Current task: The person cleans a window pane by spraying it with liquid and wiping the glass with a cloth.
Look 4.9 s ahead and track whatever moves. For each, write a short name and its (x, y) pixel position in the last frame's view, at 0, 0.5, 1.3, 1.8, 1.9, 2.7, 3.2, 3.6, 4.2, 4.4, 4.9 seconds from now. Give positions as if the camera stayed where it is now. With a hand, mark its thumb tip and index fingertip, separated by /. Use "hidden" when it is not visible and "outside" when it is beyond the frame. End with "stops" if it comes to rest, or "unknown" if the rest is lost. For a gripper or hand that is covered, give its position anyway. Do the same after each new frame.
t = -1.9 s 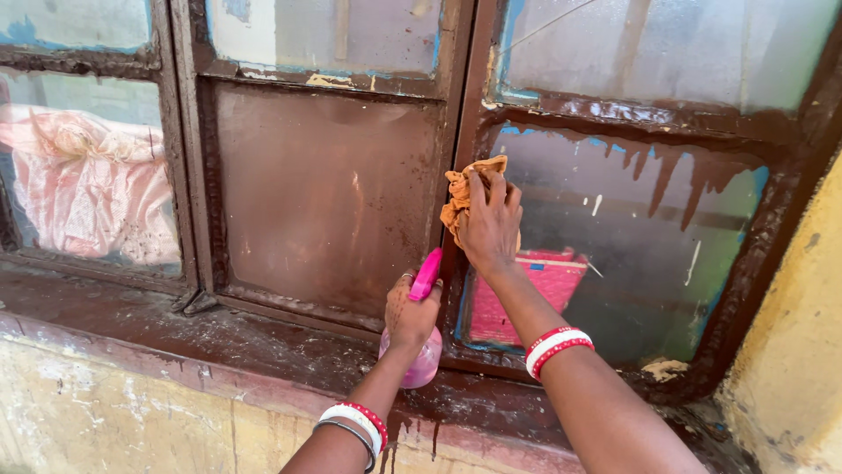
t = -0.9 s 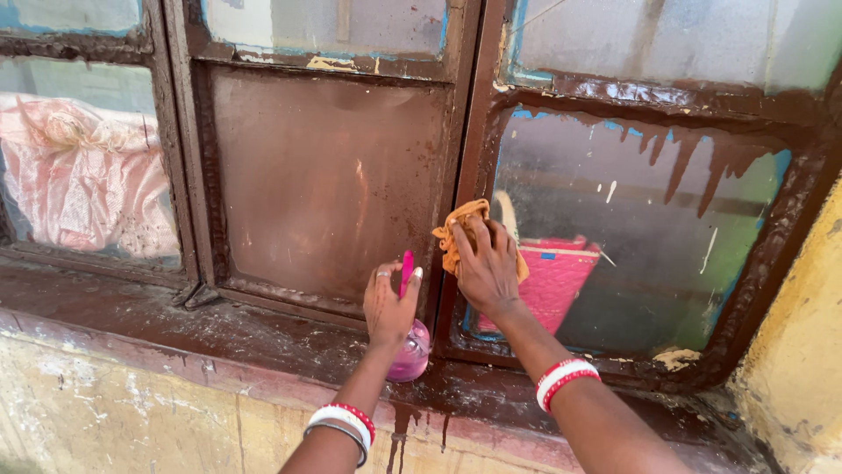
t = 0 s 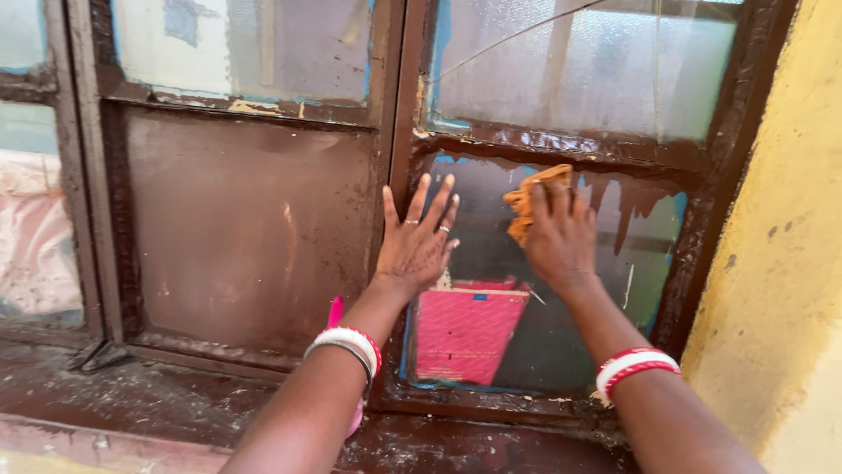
orange cloth: (539, 204) (633, 207) (510, 194) (645, 212) (662, 230) (499, 210) (454, 249) (437, 198) (422, 254) (420, 288) (495, 242)
left hand: (456, 243)/(453, 198) (455, 222)/(460, 178) (460, 230)/(459, 181) (453, 237)/(451, 190) (451, 238)/(449, 192) (452, 242)/(441, 186) (424, 263)/(413, 207) (415, 234)/(389, 185) (412, 288)/(377, 246) (412, 322)/(374, 279) (492, 312)/(467, 248)
right hand: (537, 220)/(536, 183) (619, 212)/(647, 178) (503, 218)/(501, 177) (632, 233)/(643, 191) (643, 245)/(662, 208) (477, 214)/(492, 173) (416, 266)/(415, 229) (403, 214)/(408, 173) (392, 281)/(390, 243) (396, 312)/(385, 275) (483, 276)/(476, 237)

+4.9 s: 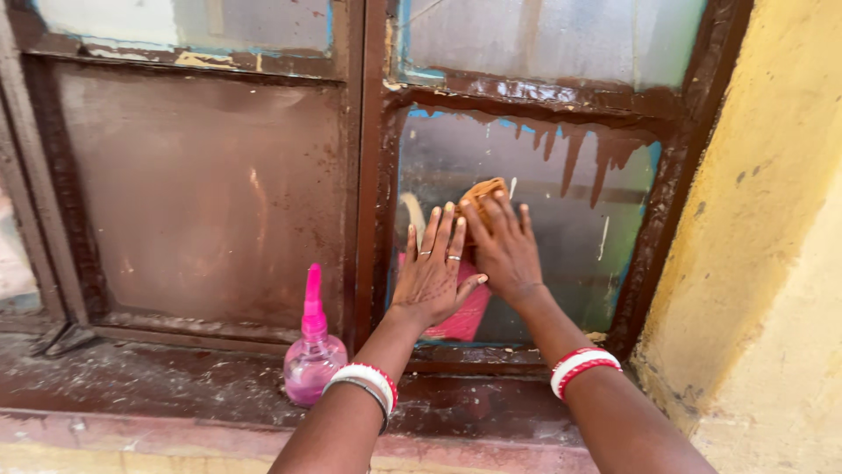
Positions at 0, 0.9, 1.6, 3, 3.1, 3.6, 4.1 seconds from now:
orange cloth: (484, 208) (506, 223) (629, 197) (556, 264) (532, 262) (455, 210) (438, 258)
left hand: (485, 277)/(458, 216) (483, 265)/(474, 198) (543, 231)/(528, 167) (473, 281)/(474, 228) (457, 278)/(459, 226) (395, 258)/(398, 213) (388, 314)/(388, 268)
right hand: (473, 243)/(465, 204) (489, 235)/(493, 196) (615, 211)/(629, 175) (533, 272)/(557, 233) (502, 267)/(525, 230) (433, 224)/(430, 186) (420, 275)/(406, 245)

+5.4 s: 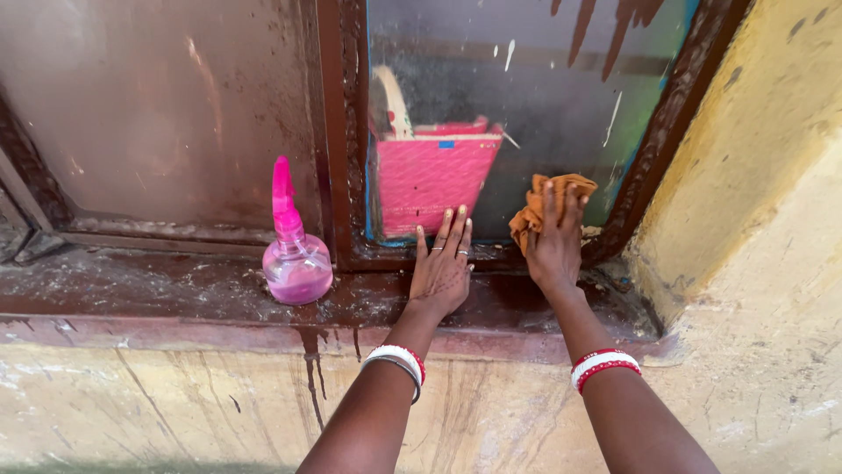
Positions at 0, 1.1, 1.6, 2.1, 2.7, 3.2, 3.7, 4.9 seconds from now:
orange cloth: (550, 208) (507, 248) (514, 259) (541, 255) (557, 260) (610, 231) (591, 237) (587, 251)
left hand: (470, 264)/(466, 219) (461, 273)/(464, 231) (466, 273)/(468, 233) (467, 274)/(463, 234) (518, 278)/(531, 239) (529, 286)/(535, 245) (528, 283)/(535, 246) (532, 287)/(539, 251)
right hand: (531, 230)/(547, 182) (504, 273)/(496, 230) (501, 284)/(498, 240) (542, 284)/(538, 247) (549, 284)/(543, 254) (600, 248)/(630, 212) (586, 247)/(620, 224) (573, 267)/(602, 238)

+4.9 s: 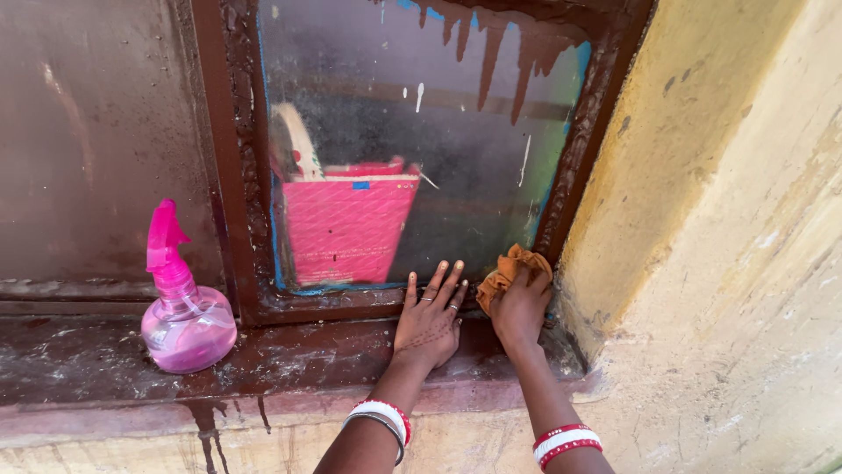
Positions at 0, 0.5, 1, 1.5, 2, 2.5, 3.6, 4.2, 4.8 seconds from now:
orange cloth: (513, 276) (508, 244) (496, 258) (479, 267) (362, 275) (439, 287) (474, 301) (521, 271) (467, 282)
left hand: (459, 320)/(464, 280) (455, 319)/(460, 279) (454, 323)/(460, 283) (410, 326)/(430, 300) (318, 333)/(335, 304) (301, 337)/(322, 298) (414, 324)/(428, 297) (425, 322)/(439, 289) (419, 324)/(437, 292)
right hand: (501, 294)/(526, 262) (501, 265)/(528, 239) (487, 283)/(502, 252) (479, 294)/(487, 266) (370, 311)/(369, 278) (459, 313)/(447, 283) (486, 327)/(467, 297) (518, 292)/(534, 267) (452, 303)/(477, 286)

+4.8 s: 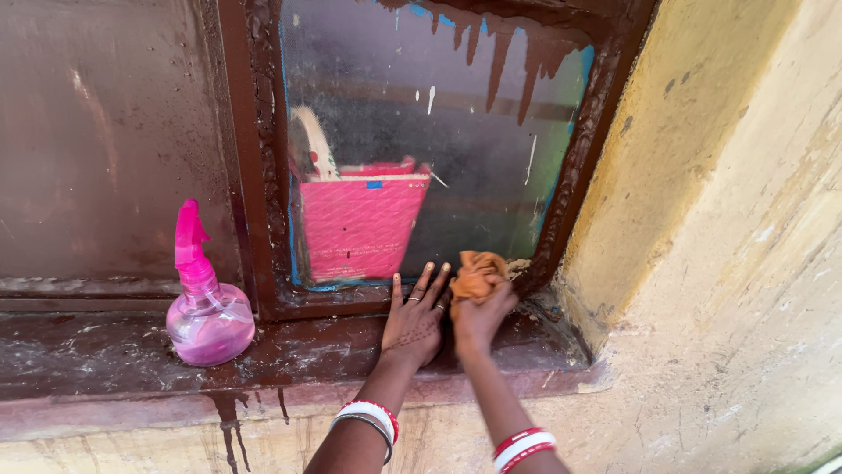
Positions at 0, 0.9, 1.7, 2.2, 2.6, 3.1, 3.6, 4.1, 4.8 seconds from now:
orange cloth: (479, 276) (521, 253) (515, 256) (527, 232) (509, 171) (522, 197) (489, 198) (377, 183) (466, 114)
left hand: (435, 316)/(451, 286) (435, 305)/(451, 272) (431, 308)/(448, 274) (431, 310)/(448, 275) (430, 307)/(446, 273) (433, 309)/(448, 274) (400, 252)/(425, 215) (290, 204)/(317, 159) (274, 203)/(251, 102)
right hand: (464, 297)/(488, 281) (511, 265)/(546, 248) (509, 265)/(551, 258) (510, 247)/(549, 233) (495, 186)/(533, 164) (506, 213)/(546, 189) (473, 218)/(508, 187) (378, 199)/(369, 161) (447, 130)/(482, 92)

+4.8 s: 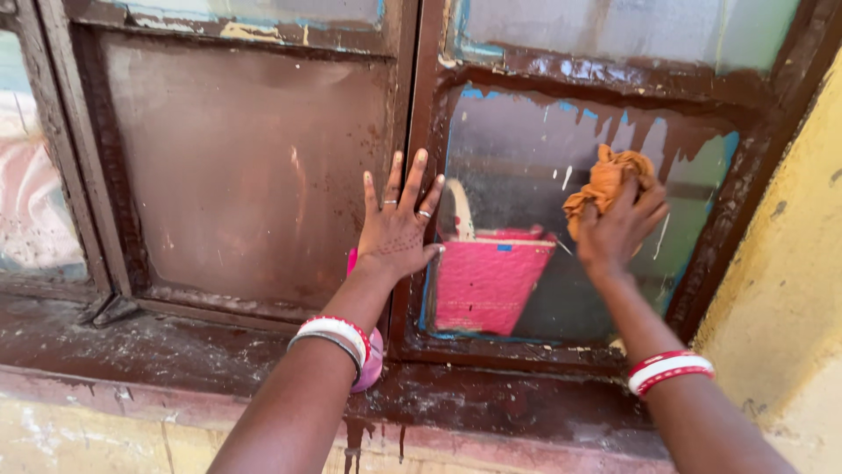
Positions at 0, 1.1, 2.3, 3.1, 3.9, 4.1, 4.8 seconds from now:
orange cloth: (609, 190) (524, 113) (511, 94) (489, 100) (485, 107) (483, 124) (482, 140)
left hand: (442, 249)/(441, 174) (556, 150)/(524, 81) (507, 115)/(506, 75) (495, 131)/(492, 81) (498, 133)/(490, 84) (497, 143)/(492, 102) (494, 165)/(488, 121)
right hand: (589, 202)/(627, 172) (562, 112)/(542, 86) (568, 122)/(584, 83) (538, 140)/(583, 91) (536, 145)/(581, 97) (533, 151)/(577, 105) (527, 183)/(556, 141)

